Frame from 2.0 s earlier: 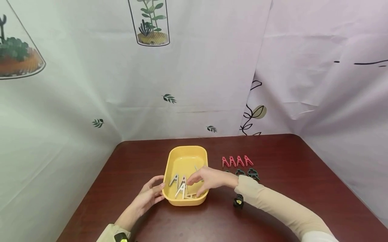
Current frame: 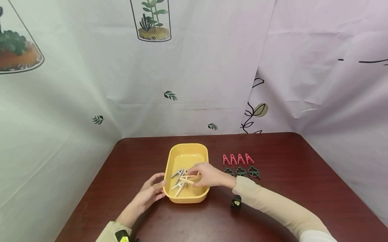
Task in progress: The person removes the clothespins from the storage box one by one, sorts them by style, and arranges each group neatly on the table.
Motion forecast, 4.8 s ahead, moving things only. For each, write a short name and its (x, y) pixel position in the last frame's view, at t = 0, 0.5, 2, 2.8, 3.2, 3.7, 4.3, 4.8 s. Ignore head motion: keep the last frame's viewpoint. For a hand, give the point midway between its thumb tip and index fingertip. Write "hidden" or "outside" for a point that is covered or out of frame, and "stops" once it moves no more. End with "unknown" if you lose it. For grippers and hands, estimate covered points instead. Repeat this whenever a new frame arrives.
pale yellow clothespin: (188, 179) (192, 175) (210, 175) (221, 178) (227, 183) (233, 190) (232, 193) (232, 196)
right hand: (187, 184) (190, 180) (207, 181) (219, 184) (225, 189) (230, 197) (228, 201) (224, 186)

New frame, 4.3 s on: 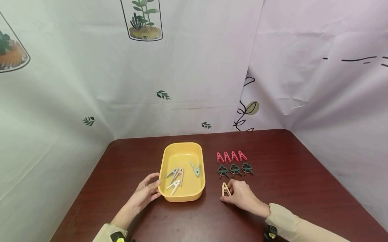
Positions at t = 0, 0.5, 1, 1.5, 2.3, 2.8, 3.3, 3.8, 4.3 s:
mint green clothespin: (196, 171) (196, 171) (196, 171) (196, 171) (196, 171) (195, 171) (187, 173) (186, 173) (187, 169)
right hand: (222, 198) (218, 183) (204, 173) (192, 169) (187, 170) (188, 170) (185, 172) stops

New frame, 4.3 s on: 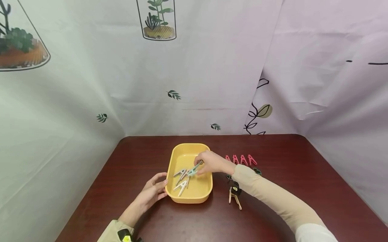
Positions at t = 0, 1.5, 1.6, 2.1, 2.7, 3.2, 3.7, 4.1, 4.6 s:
mint green clothespin: (195, 170) (211, 167) (214, 167) (224, 172) (240, 181) (247, 190) (248, 193) (249, 196) (248, 196)
right hand: (193, 173) (210, 171) (212, 172) (223, 176) (240, 186) (246, 195) (245, 198) (245, 188) (232, 180)

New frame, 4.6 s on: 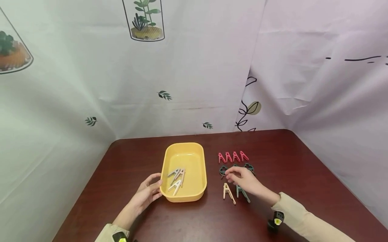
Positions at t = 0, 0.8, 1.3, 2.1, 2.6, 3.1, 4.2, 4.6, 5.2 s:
pale pink clothespin: (181, 175) (181, 175) (181, 175) (181, 175) (180, 176) (180, 173) (193, 169) (201, 167) (212, 172)
right hand: (224, 177) (198, 173) (188, 175) (178, 178) (176, 182) (178, 176) (190, 171) (199, 169) (211, 175)

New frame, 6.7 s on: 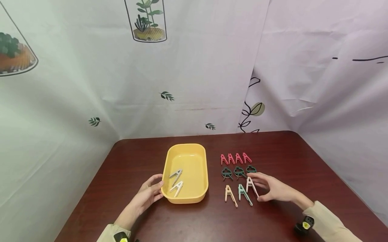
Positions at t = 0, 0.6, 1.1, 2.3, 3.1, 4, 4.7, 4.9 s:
right hand: (252, 189) (254, 194) (250, 186) (208, 175) (188, 184) (175, 191) stops

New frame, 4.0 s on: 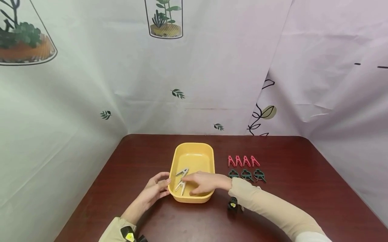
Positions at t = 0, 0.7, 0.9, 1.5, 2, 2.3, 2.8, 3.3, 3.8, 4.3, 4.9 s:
white clothespin: (181, 186) (183, 186) (183, 186) (181, 187) (186, 180) (189, 178) (197, 176) (209, 175) (220, 175) (233, 179) (247, 184)
right hand: (182, 189) (180, 191) (180, 190) (178, 190) (183, 184) (186, 182) (195, 180) (207, 178) (220, 177) (233, 180) (248, 185)

